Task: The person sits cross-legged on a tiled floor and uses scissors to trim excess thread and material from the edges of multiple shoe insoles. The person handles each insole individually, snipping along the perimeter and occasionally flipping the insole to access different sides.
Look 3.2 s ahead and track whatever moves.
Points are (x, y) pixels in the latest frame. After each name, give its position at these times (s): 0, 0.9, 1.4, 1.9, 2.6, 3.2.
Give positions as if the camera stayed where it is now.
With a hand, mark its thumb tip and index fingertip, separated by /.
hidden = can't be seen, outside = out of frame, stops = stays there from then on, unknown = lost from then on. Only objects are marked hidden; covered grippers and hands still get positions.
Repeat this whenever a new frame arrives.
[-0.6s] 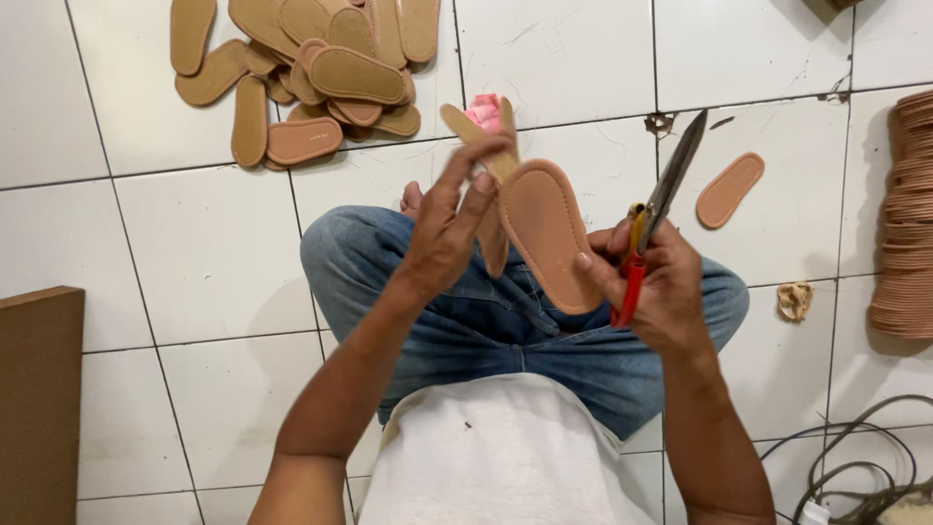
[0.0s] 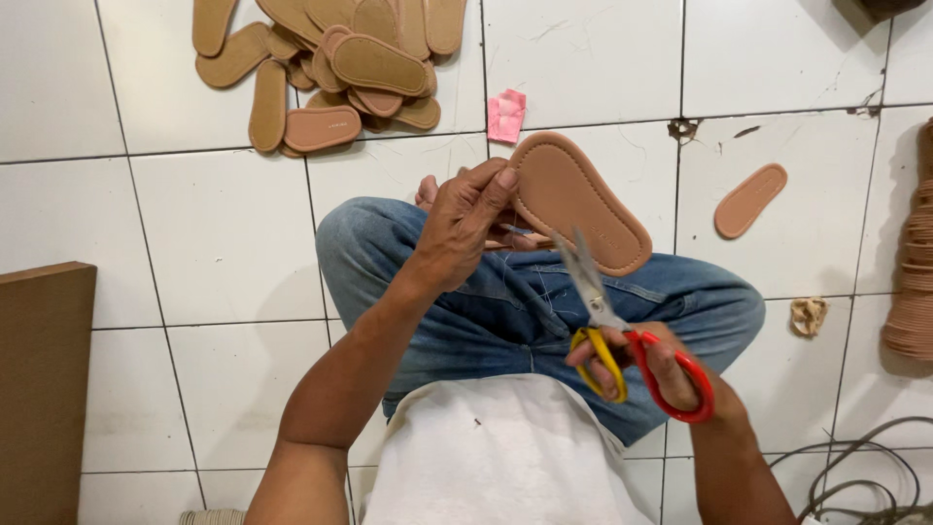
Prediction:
scissors with red and yellow handles: (604, 315) (596, 317) (606, 315) (591, 306) (663, 253) (620, 309)
tan stitched insole: (580, 203) (581, 212) (585, 208) (601, 228) (589, 247) (564, 231)
small bunch of tan insoles: (513, 236) (515, 246) (521, 251) (524, 254) (562, 198) (552, 222)
left hand: (506, 173)/(533, 189) (511, 178)/(535, 196) (506, 177)/(534, 189) (522, 194)/(552, 208) (558, 266)/(570, 252) (553, 233)/(559, 227)
right hand: (674, 342)/(586, 360) (665, 337)/(582, 375) (656, 346)/(586, 363) (665, 327)/(581, 360) (656, 275)/(640, 295) (633, 349)/(613, 336)

